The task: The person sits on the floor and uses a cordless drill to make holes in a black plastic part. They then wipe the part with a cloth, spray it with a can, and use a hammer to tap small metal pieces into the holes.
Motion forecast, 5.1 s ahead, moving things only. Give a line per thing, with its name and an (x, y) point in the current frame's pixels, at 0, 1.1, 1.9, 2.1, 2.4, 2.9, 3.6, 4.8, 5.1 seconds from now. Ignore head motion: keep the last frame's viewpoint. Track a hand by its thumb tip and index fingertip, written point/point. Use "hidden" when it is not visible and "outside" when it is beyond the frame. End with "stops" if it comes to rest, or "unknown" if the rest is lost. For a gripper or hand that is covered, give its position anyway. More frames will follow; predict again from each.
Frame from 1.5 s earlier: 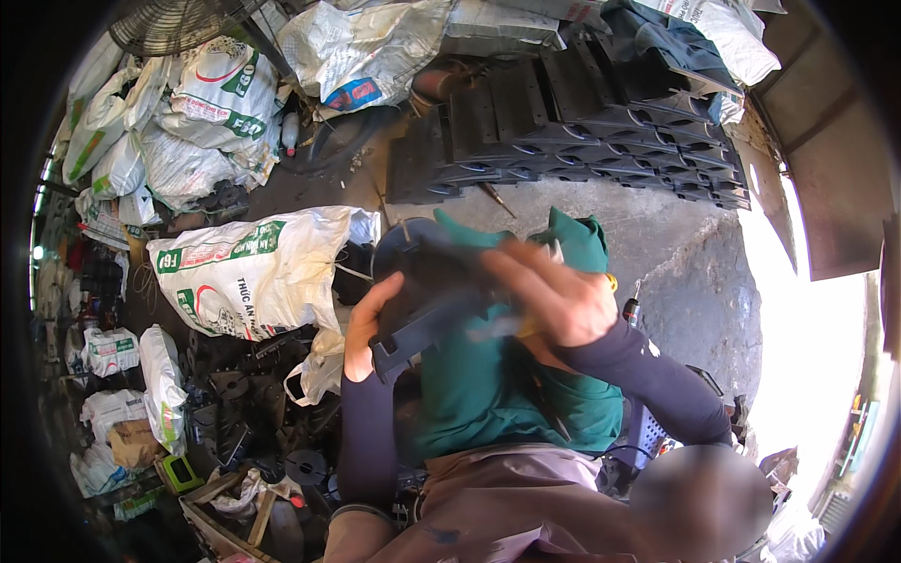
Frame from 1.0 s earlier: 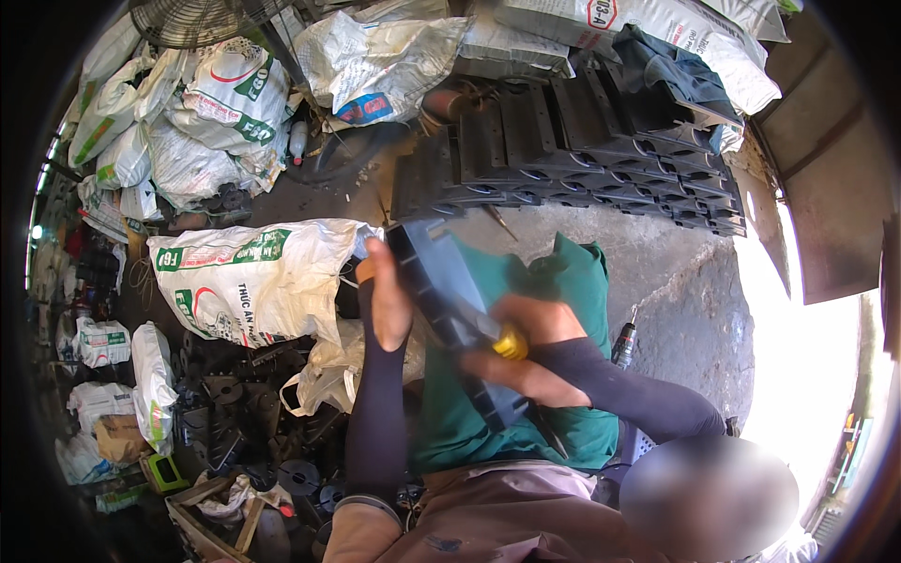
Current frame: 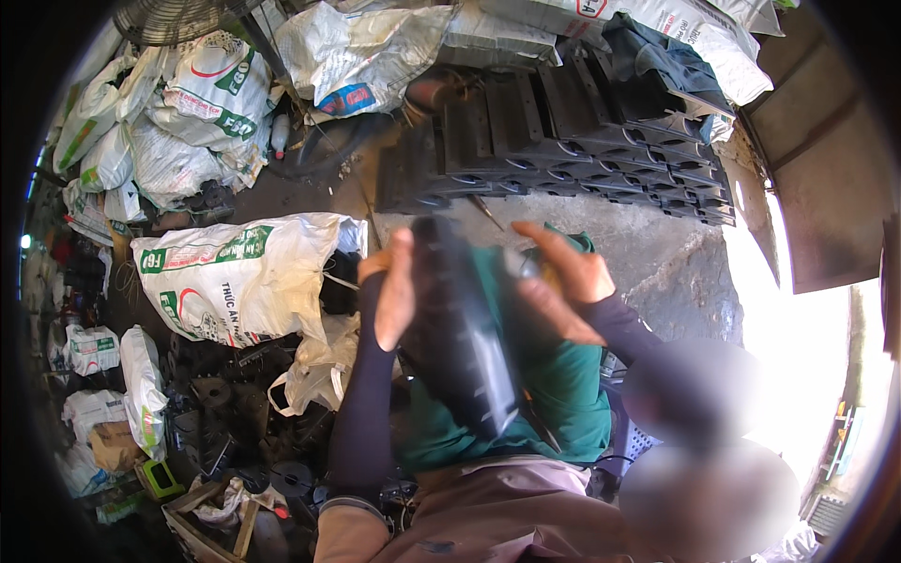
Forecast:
black triangular ribbed plastic part: (458, 327) (510, 284) (523, 268) (523, 267) (524, 271) (520, 275) (523, 267) (514, 279) (512, 275)
yellow-handled knife: (529, 270) (530, 323) (534, 311) (535, 308) (535, 309) (534, 309) (536, 310) (560, 311) (572, 318)
left hand: (402, 227)/(416, 272) (477, 308)/(413, 274) (508, 311)/(448, 247) (505, 307)/(454, 247) (504, 306)/(455, 249) (513, 312)/(455, 250) (508, 314)/(454, 256) (434, 295)/(409, 277) (365, 313)/(361, 315)
right hand: (526, 283)/(519, 229) (537, 342)/(540, 319) (538, 326)/(546, 314) (537, 321)/(545, 311) (535, 319)/(542, 311) (541, 330)/(546, 313) (541, 327)/(545, 305) (557, 320)/(567, 295) (563, 328)/(574, 300)

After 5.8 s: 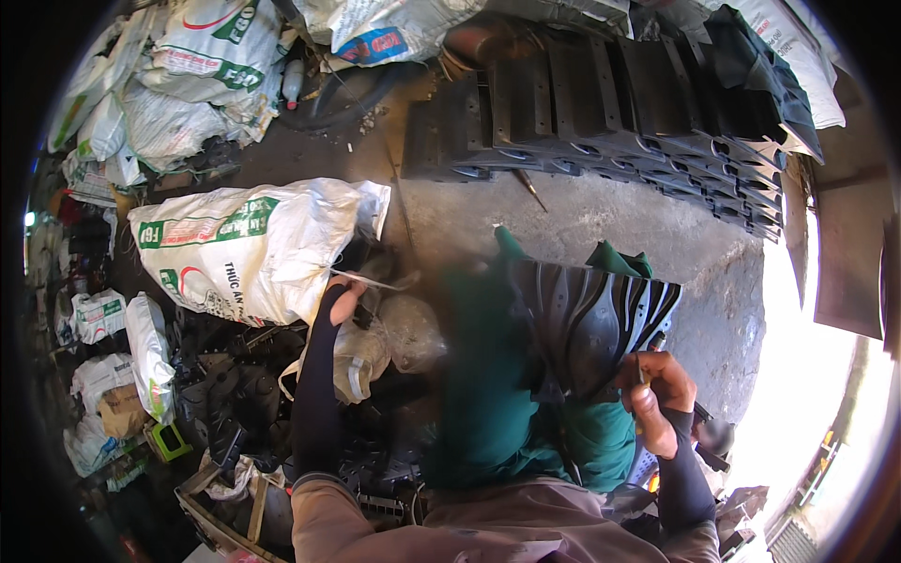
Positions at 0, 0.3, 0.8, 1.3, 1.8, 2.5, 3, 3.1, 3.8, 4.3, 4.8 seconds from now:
black triangular ribbed plastic part: (588, 324) (602, 367) (688, 404) stops
black triangular ribbed plastic part: (366, 267) (347, 311) (260, 458) (560, 303) (493, 328) (476, 325) (466, 301) (462, 299) (445, 302) (422, 313) (395, 305)
yellow-handled knife: (641, 377) (604, 412) (524, 441) (610, 442) (609, 440) (569, 430) (577, 416) (576, 417) (572, 435) (570, 430) (586, 420)
left hand: (360, 282)/(360, 283) (322, 316)/(327, 330) (318, 512)/(306, 499) (539, 436)/(561, 425) (371, 359)/(402, 273) (338, 380)/(371, 295) (333, 336)/(352, 260) (333, 332)/(351, 259) (315, 320)/(356, 262) (308, 321)/(354, 263) (283, 314)/(330, 251)
right hand: (636, 395)/(629, 362) (564, 420)/(571, 377) (487, 470)/(480, 408) (606, 437)/(600, 353) (562, 461)/(597, 370) (559, 441)/(591, 358) (561, 435)/(577, 358) (561, 436)/(575, 358) (569, 448)/(565, 385) (563, 449)/(555, 395) (606, 442)/(582, 380)

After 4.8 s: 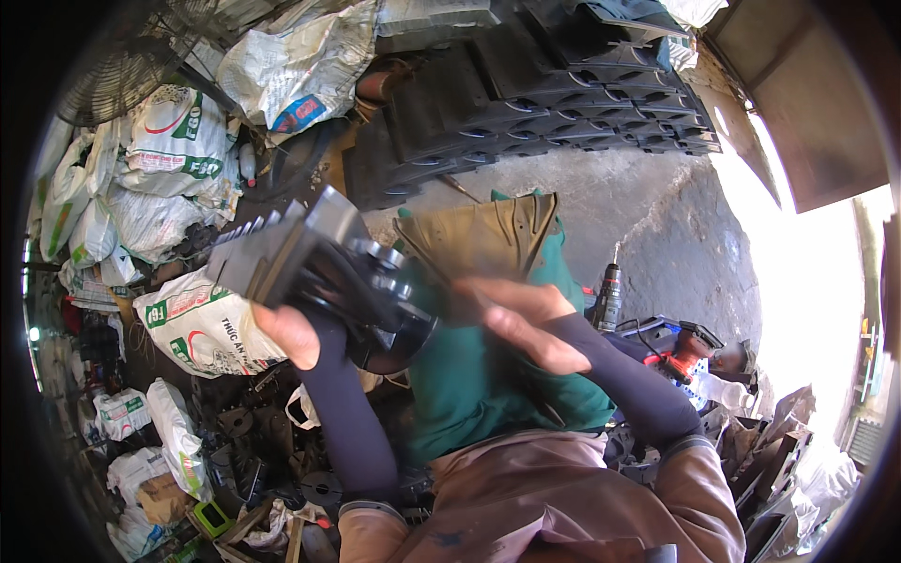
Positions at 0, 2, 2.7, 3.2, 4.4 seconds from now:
black triangular ribbed plastic part: (327, 279) (391, 366) (368, 288) (429, 263) (451, 276)
yellow-handled knife: (472, 310) hidden (423, 382) (503, 319) (494, 315)
left hand: (241, 277)/(268, 241) (357, 396)/(331, 374) (318, 340)/(358, 297) (353, 277)/(396, 252) (459, 320)/(410, 294)
right hand: (488, 318)/(465, 282) (483, 295)/(486, 259) (417, 388)/(399, 328) (495, 343)/(501, 297) (486, 330)/(486, 304)

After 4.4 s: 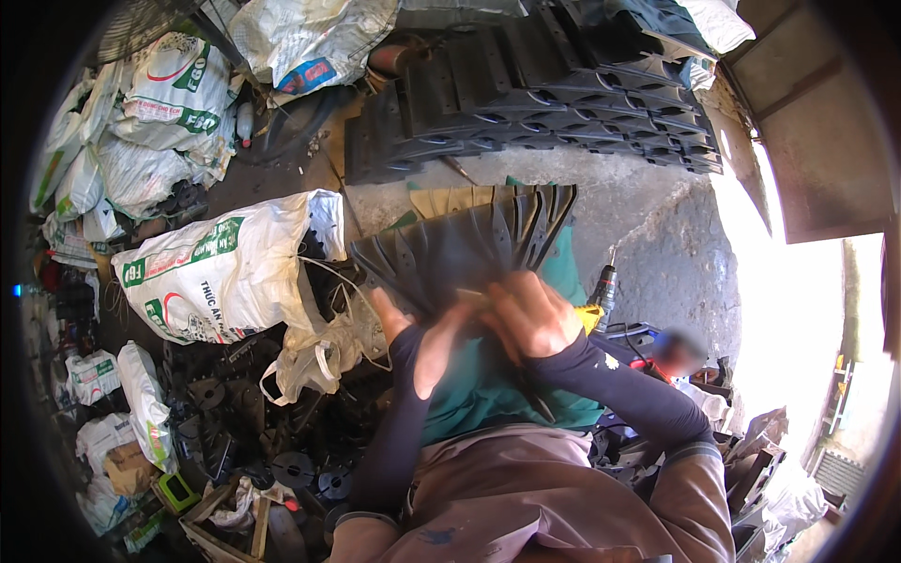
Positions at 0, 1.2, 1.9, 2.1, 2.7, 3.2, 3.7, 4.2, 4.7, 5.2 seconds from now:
black triangular ribbed plastic part: (462, 256) (464, 255) (463, 254) (463, 254) (460, 253) (461, 253) (463, 250) (458, 252) (437, 247) (437, 250)
yellow-handled knife: (504, 301) (517, 312) (511, 304) (509, 304) (505, 307) (510, 308) (512, 306) (518, 277) (695, 313) (647, 413)
left hand: (465, 303)/(412, 272) (471, 305)/(400, 272) (471, 309)/(391, 274) (467, 301)/(391, 273) (474, 311)/(394, 274) (471, 304)/(393, 274) (472, 303)/(397, 276) (464, 291)/(401, 266) (437, 273)/(367, 254) (447, 259)/(383, 239)
right hand: (493, 317)/(499, 289) (504, 327)/(511, 307) (508, 322)/(532, 251) (503, 317)/(525, 256) (494, 324)/(522, 253) (504, 322)/(524, 255) (503, 321)/(523, 261) (506, 299)/(525, 251) (669, 323)/(684, 309) (624, 405)/(635, 399)

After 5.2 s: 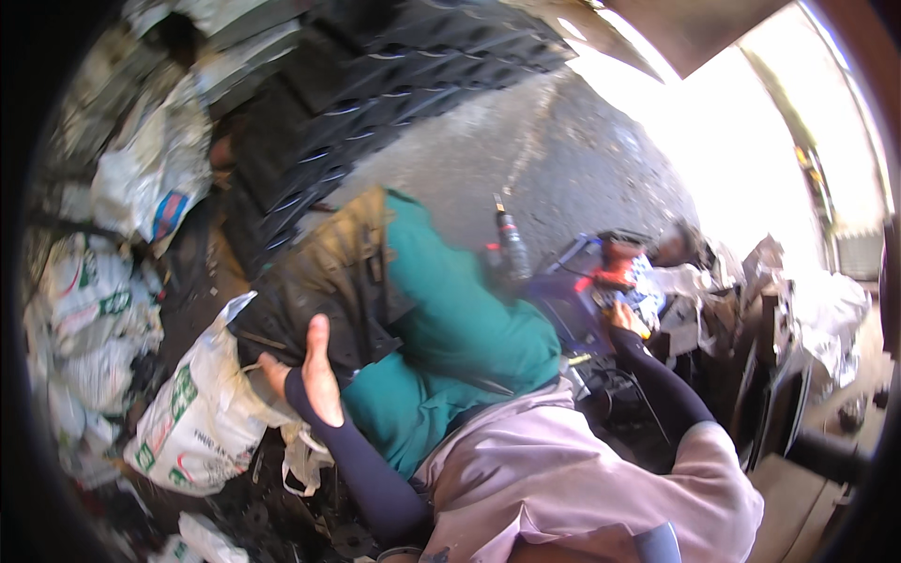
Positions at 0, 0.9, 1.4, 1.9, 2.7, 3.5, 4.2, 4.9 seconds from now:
black triangular ribbed plastic part: (355, 253) (363, 266) (392, 232) (398, 119) (363, 265) (371, 263) (384, 285) (446, 301)
black triangular ribbed plastic part: (310, 312) (233, 363) (231, 373) (193, 351) (303, 315) (312, 307) (331, 309) (364, 301)
left hand: (315, 318)/(270, 329) (233, 413)/(231, 379) (240, 428)/(234, 402) (191, 354)/(174, 359) (303, 329)/(311, 317) (317, 324)/(315, 309) (327, 331)/(320, 310) (361, 383)/(329, 367)
right hand: (604, 323)/(611, 312) (383, 268)/(395, 243) (399, 265)/(388, 236) (378, 291)/(297, 176) (354, 345)/(316, 340) (365, 341)/(328, 343) (355, 269)/(348, 230) (423, 150)/(369, 175)

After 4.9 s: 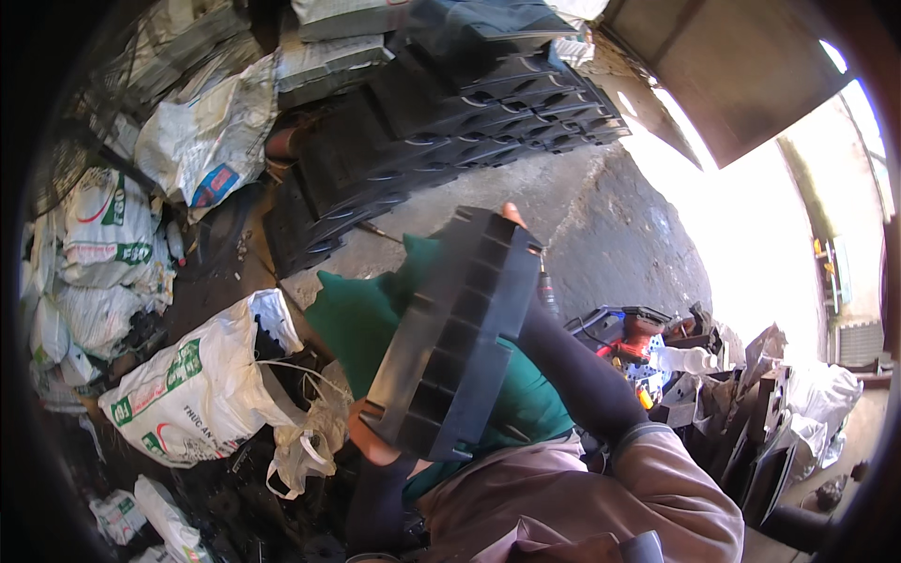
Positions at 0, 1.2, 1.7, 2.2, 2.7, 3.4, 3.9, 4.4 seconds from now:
black triangular ribbed plastic part: (476, 345) (408, 358) (402, 333) (407, 328) (408, 324) (407, 312) stops
black triangular ribbed plastic part: (429, 331) (396, 330) (392, 322) (397, 318) (398, 314) (398, 305) stops
cordless drill: (546, 293) (546, 293) (541, 287) (605, 258) (550, 272) (513, 234) (527, 304) (498, 310)
left hand: (403, 405)/(377, 384) (329, 322)/(322, 313) (384, 323)/(294, 322) (383, 311)/(300, 311) stops
right hand: (509, 207)/(459, 217) (557, 347)/(560, 338) (521, 319)/(525, 309) (597, 307)/(589, 270) (582, 313)/(571, 276) (559, 283)/(547, 246) (572, 338)/(569, 300) (557, 338)/(547, 313)

